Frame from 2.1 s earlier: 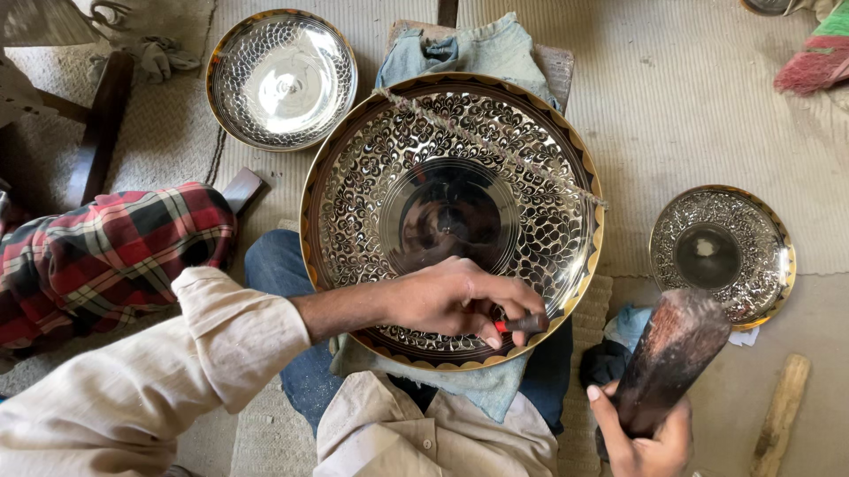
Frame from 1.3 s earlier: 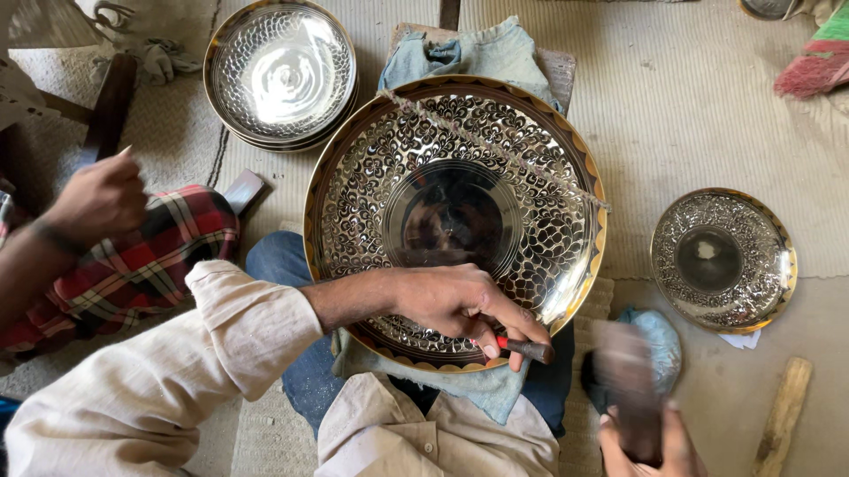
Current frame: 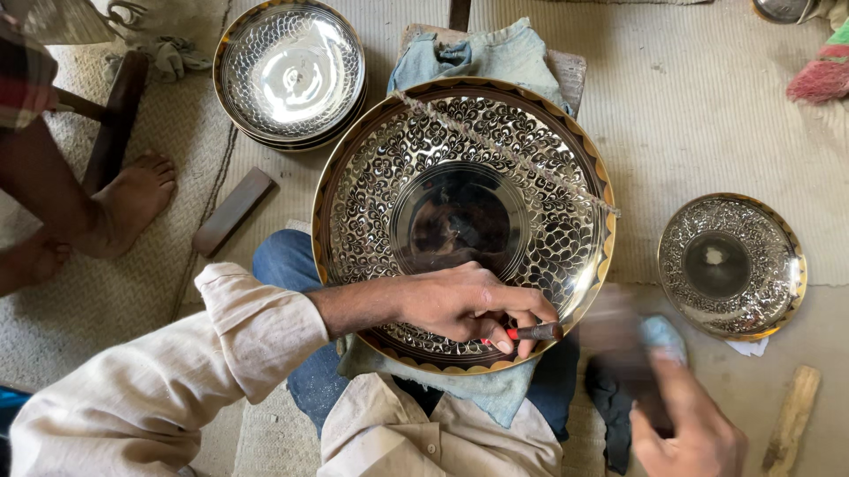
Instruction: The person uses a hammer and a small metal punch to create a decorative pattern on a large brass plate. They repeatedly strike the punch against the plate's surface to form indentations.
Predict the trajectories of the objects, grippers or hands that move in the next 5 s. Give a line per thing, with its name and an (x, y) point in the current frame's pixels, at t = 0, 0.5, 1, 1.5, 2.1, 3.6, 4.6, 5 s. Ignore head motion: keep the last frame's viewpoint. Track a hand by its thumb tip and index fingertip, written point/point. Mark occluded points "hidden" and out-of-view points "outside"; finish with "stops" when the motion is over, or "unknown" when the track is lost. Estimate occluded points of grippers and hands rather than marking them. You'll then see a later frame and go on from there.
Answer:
dark wooden mallet: (629, 364) (676, 358) (639, 370) (658, 369) (678, 322) (591, 306) (616, 315) (631, 314)
metal punch with red band: (533, 334) (534, 334) (533, 335) (524, 297) (523, 315) (523, 307) (526, 314) (527, 317)
left hand: (503, 344)/(558, 330) (505, 345)/(559, 330) (509, 349)/(561, 330) (518, 328)/(552, 275) (506, 341)/(539, 295) (512, 332)/(540, 283) (515, 338)/(544, 291) (515, 344)/(544, 300)
right hand: (643, 410)/(662, 361) (634, 408)/(691, 347) (632, 413)/(681, 358) (587, 390)/(622, 367) (616, 369)/(678, 323) (631, 360)/(667, 284) (631, 370)/(650, 295) (632, 370)/(659, 296)

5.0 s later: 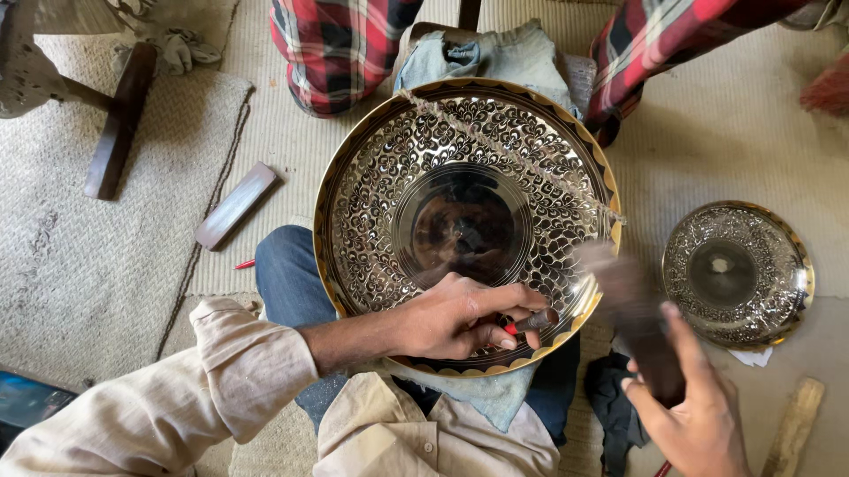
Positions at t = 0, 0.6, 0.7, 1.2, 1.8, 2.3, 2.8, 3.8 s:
dark wooden mallet: (635, 322) (636, 306) (655, 300) (667, 271) (619, 269) (591, 289) (630, 276) (650, 306)
metal punch with red band: (529, 323) (521, 307) (521, 307) (523, 309) (520, 297) (519, 299) (520, 301) (480, 288)
left hand: (516, 349)/(548, 307) (511, 328)/(531, 286) (515, 330)/(532, 287) (514, 331)/(536, 289) (516, 322)/(526, 278) (515, 320)/(527, 277) (515, 322)/(528, 282) (484, 306)/(486, 265)
right hand: (632, 377)/(665, 306) (573, 347)/(620, 313) (594, 347)/(648, 306) (623, 348)/(651, 269) (628, 342)/(645, 250) (635, 345)/(635, 254) (636, 350)/(647, 254) (598, 348)/(647, 302)

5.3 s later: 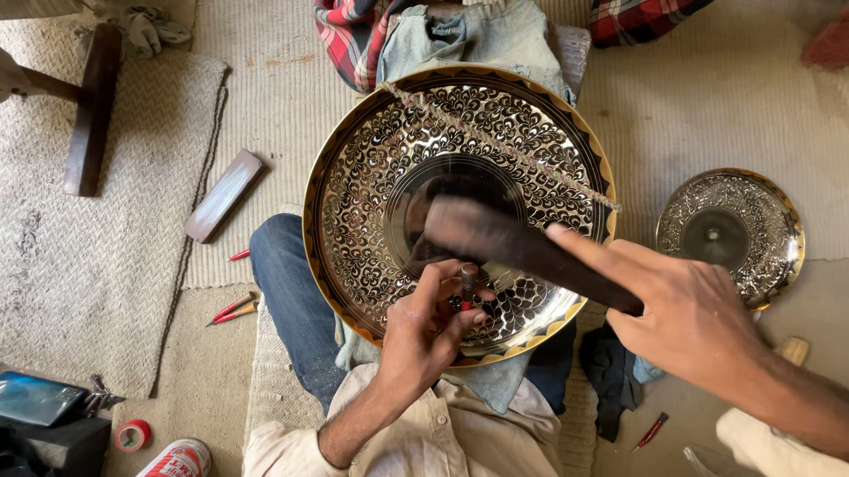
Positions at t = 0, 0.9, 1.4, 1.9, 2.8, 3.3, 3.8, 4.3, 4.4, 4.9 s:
dark wooden mallet: (537, 254) (539, 267) (547, 241) (546, 272) (537, 262) (540, 251) (553, 242) (554, 271) (558, 249) (547, 260)
right hand: (617, 311)/(560, 227) (613, 308)/(566, 215) (624, 316)/(564, 225) (618, 309)/(563, 237) (608, 312)/(554, 231) (605, 308)/(577, 216) (611, 310)/(572, 225) (626, 308)/(567, 241) (619, 307)/(582, 230) (621, 297)/(589, 222)

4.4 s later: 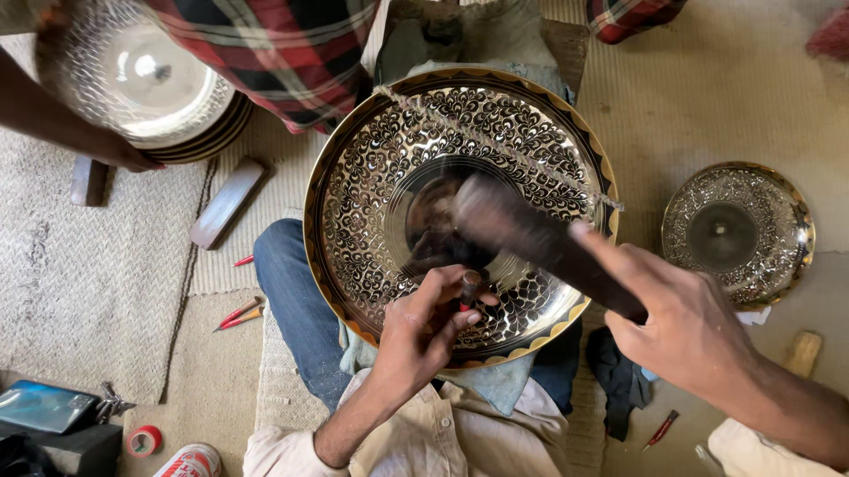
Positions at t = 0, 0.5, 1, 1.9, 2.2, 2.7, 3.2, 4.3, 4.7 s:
dark wooden mallet: (553, 249) (542, 260) (551, 250) (549, 250) (552, 277) (558, 246) (556, 277) (562, 278) (564, 274)
right hand: (617, 307)/(576, 230) (619, 297)/(583, 222) (610, 281)/(584, 214) (608, 313)/(560, 223) (619, 318)/(559, 230) (624, 320)/(573, 219) (622, 310)/(575, 230) (621, 339)/(591, 249) (617, 336)/(591, 246)

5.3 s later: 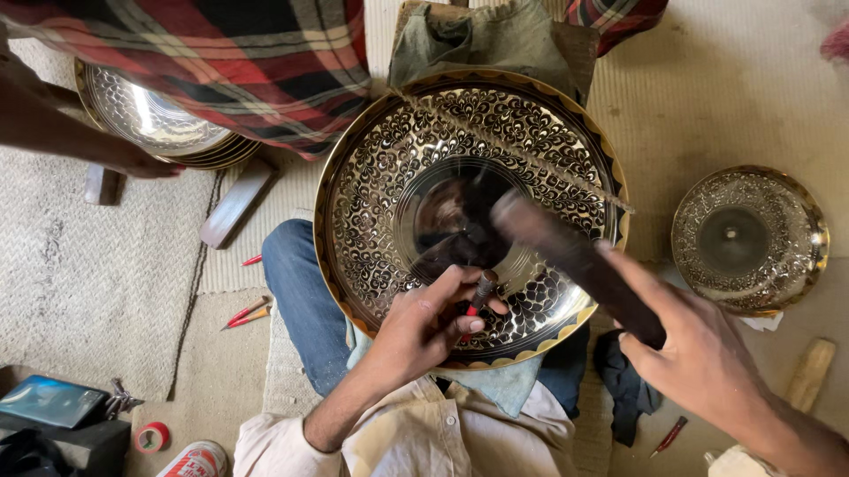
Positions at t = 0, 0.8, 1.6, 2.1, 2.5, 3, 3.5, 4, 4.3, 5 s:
dark wooden mallet: (581, 268) (595, 280) (763, 416) (706, 371) (778, 393) (648, 337) (706, 324) (693, 330) (644, 334) (666, 351)
metal punch with red band: (480, 295) (458, 270) (548, 328) (549, 330) (549, 317) (545, 320) (548, 320) (550, 319) (545, 321) (547, 297)
left hand: (481, 320)/(486, 277) (463, 298)/(466, 257) (517, 345)/(574, 325) (521, 349)/(574, 322) (528, 344)/(567, 315) (530, 349)/(571, 313) (530, 349)/(576, 315) (516, 329)/(572, 314) (503, 326)/(564, 318) (535, 327)/(568, 283)
right hand: (630, 339)/(603, 249) (611, 330)/(637, 262) (657, 417)/(665, 427) (652, 413)/(699, 370) (675, 389)/(731, 365) (681, 384)/(699, 329) (682, 384)/(737, 316) (678, 391)/(729, 312) (691, 393)/(692, 328) (576, 356)/(633, 338)

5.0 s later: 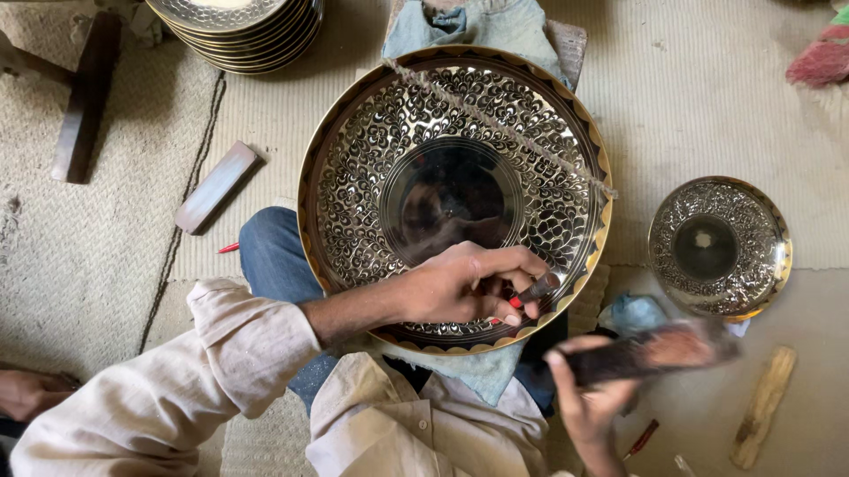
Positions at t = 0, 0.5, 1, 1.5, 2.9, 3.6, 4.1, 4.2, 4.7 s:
dark wooden mallet: (643, 354) (743, 389) (604, 307) (677, 292) (627, 300) (605, 284) (603, 283) (673, 258) (614, 280)
metal punch with red band: (533, 291) (534, 309) (532, 301) (536, 300) (535, 304) (530, 292) (531, 287) stops
left hand: (520, 320)/(553, 278) (512, 327)/(551, 302) (511, 314)/(555, 288) (515, 320)/(551, 287) (515, 323)/(551, 289) (518, 315)/(546, 279) (526, 314)/(536, 276) (522, 314)/(537, 268) (525, 312)/(545, 270)
right hand: (557, 358)/(612, 340) (654, 365)/(752, 349) (632, 365)/(650, 300) (634, 360)/(694, 271) (636, 355)/(659, 283) (630, 344)/(652, 284) (647, 344)/(651, 267) (637, 336)/(696, 238) (643, 337)/(660, 256)

